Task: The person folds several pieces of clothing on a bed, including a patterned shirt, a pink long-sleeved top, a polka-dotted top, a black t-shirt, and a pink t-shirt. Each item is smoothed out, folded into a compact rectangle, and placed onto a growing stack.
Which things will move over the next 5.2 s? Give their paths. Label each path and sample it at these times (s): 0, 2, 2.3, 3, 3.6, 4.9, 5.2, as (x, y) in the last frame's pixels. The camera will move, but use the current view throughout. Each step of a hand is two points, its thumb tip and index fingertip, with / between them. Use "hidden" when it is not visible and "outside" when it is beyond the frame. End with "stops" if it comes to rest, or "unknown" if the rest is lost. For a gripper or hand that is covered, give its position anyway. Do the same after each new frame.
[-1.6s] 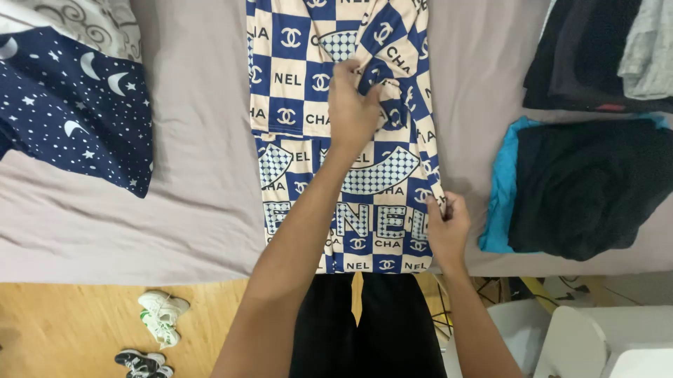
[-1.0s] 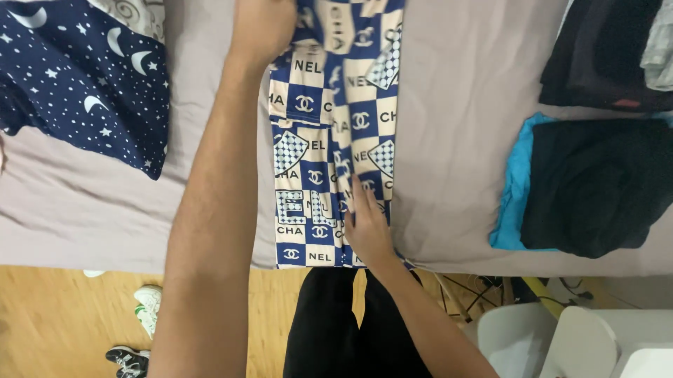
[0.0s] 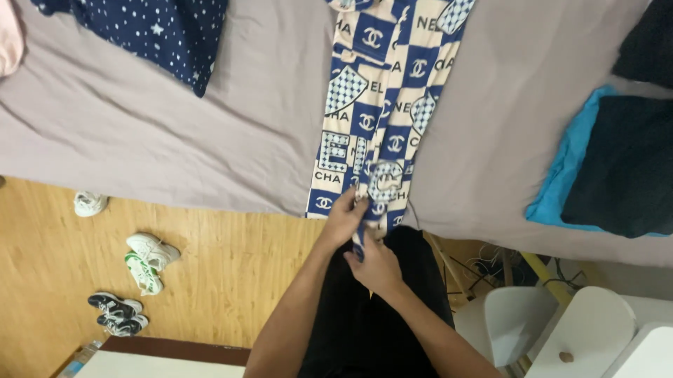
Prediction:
navy and cream checkered Chanel shirt: (381, 89) (369, 32) (373, 22) (387, 2) outside (396, 31) (403, 25)
left hand: (366, 201)/(368, 191) outside outside (421, 33)/outside outside outside outside

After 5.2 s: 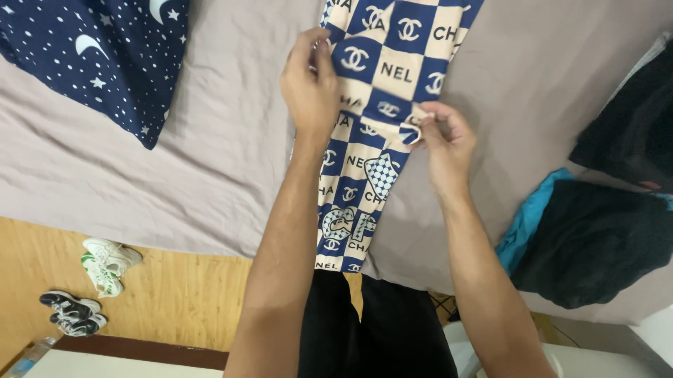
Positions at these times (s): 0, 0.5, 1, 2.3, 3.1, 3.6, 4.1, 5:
navy and cream checkered Chanel shirt: (376, 116) (375, 121) (358, 125) (338, 158) (340, 168) (344, 176) (342, 151) (348, 145)
left hand: (327, 49)/(328, 37) (342, 107)/(332, 79) (300, 209)/(281, 193) (271, 262)/(267, 263) (282, 281)/(281, 270) (288, 248)/(288, 232) (292, 158)/(274, 130) (297, 243)/(318, 213)
right hand: (423, 117)/(421, 108) (407, 148)/(411, 124) (368, 211)/(386, 189) (348, 266)/(347, 271) (330, 294)/(331, 285) (369, 264)/(370, 243) (383, 181)/(393, 157) (355, 239)/(344, 214)

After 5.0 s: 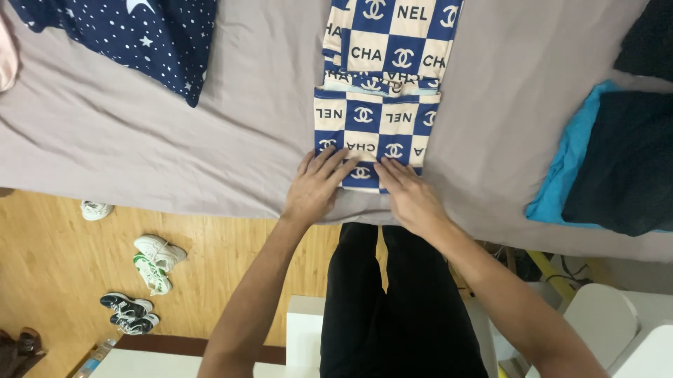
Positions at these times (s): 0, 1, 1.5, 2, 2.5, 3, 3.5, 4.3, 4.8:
navy and cream checkered Chanel shirt: (382, 89) (404, 76) (402, 80) (389, 121) (391, 94) (393, 88) (339, 321) outside outside
left hand: (337, 199)/(356, 163) (350, 119)/(351, 87) (356, 155)/(378, 121) (356, 162)/(365, 146) (335, 113)/(311, 96) (359, 164)/(365, 161) (263, 306)/(315, 253) outside outside
right hand: (396, 189)/(382, 165) (432, 136)/(422, 110) (430, 163)/(425, 122) (450, 157)/(436, 146) (391, 161)/(380, 111) (400, 137)/(391, 96) (418, 352)/(388, 278) outside outside

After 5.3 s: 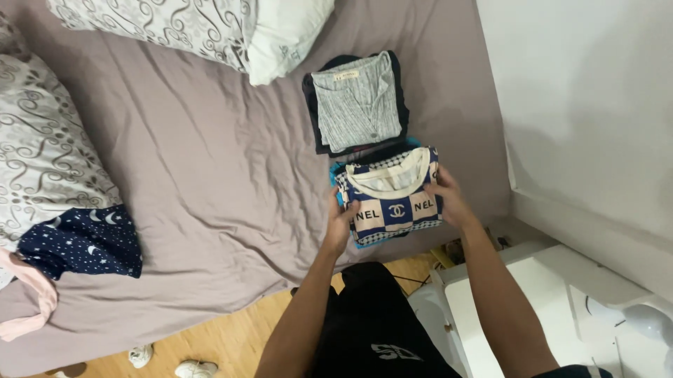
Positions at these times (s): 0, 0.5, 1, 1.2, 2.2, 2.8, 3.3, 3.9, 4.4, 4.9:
navy and cream checkered Chanel shirt: (391, 197) (389, 188) (385, 192) (376, 200) (321, 262) stops
pink long-sleeved top: (29, 289) (29, 289) (29, 289) (29, 289) (29, 289) (29, 289) (29, 289) outside outside outside
left hand: (356, 200)/(342, 183) (394, 220)/(391, 191) (391, 216)/(386, 190) (361, 217)/(364, 193) outside outside outside outside outside outside
right hand: (424, 183)/(423, 158) (396, 202)/(397, 180) (389, 200)/(386, 180) (387, 204)/(385, 184) outside (93, 373)/(93, 368) (41, 292)/(44, 279) (46, 262)/(54, 253) (14, 355)/(23, 344) outside

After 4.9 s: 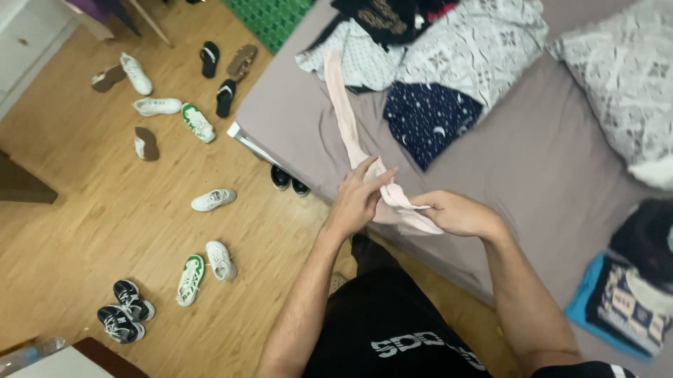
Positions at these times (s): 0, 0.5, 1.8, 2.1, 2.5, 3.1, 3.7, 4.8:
pink long-sleeved top: (387, 194) (400, 245) (669, 269) (646, 246) (596, 261) (559, 326) (519, 200) (480, 191)
left hand: (377, 189)/(395, 167) (417, 264)/(432, 246) (534, 204)/(544, 198) (511, 185)/(523, 169) (480, 178)/(501, 166) (447, 227)/(458, 223) (502, 129)/(497, 128) (425, 150)/(422, 147)
right hand: (423, 212)/(399, 207) (468, 267)/(444, 251) outside outside outside outside (590, 215)/(586, 214) (494, 184)/(499, 175)

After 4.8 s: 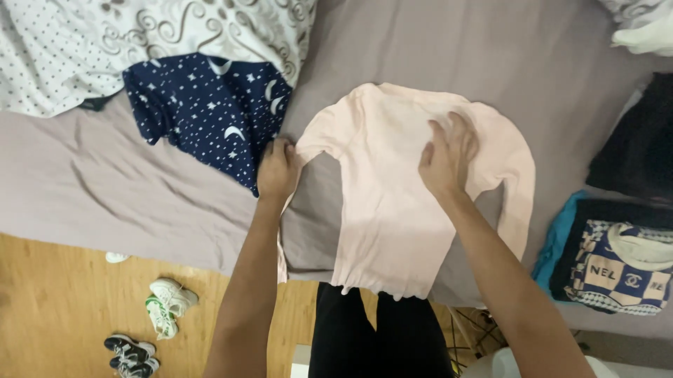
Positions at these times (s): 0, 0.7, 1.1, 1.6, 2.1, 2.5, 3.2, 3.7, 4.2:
pink long-sleeved top: (400, 184) (401, 166) (394, 165) (414, 180) (425, 175) (434, 179) (435, 191) (426, 195) (413, 191)
left hand: (293, 146)/(288, 140) (288, 188)/(281, 183) (283, 201)/(278, 201) (357, 252)/(355, 221) (373, 286)/(362, 256) (361, 233)/(353, 231) (405, 207)/(397, 193) (502, 184)/(505, 163) (482, 167)/(478, 151)
right hand: (428, 146)/(431, 125) (330, 131)/(318, 108) (318, 118)/(316, 112) (392, 144)/(390, 132) (368, 238)/(366, 234) (378, 253)/(372, 248) (471, 210)/(470, 201) (526, 212)/(535, 215) (445, 274)/(457, 258)

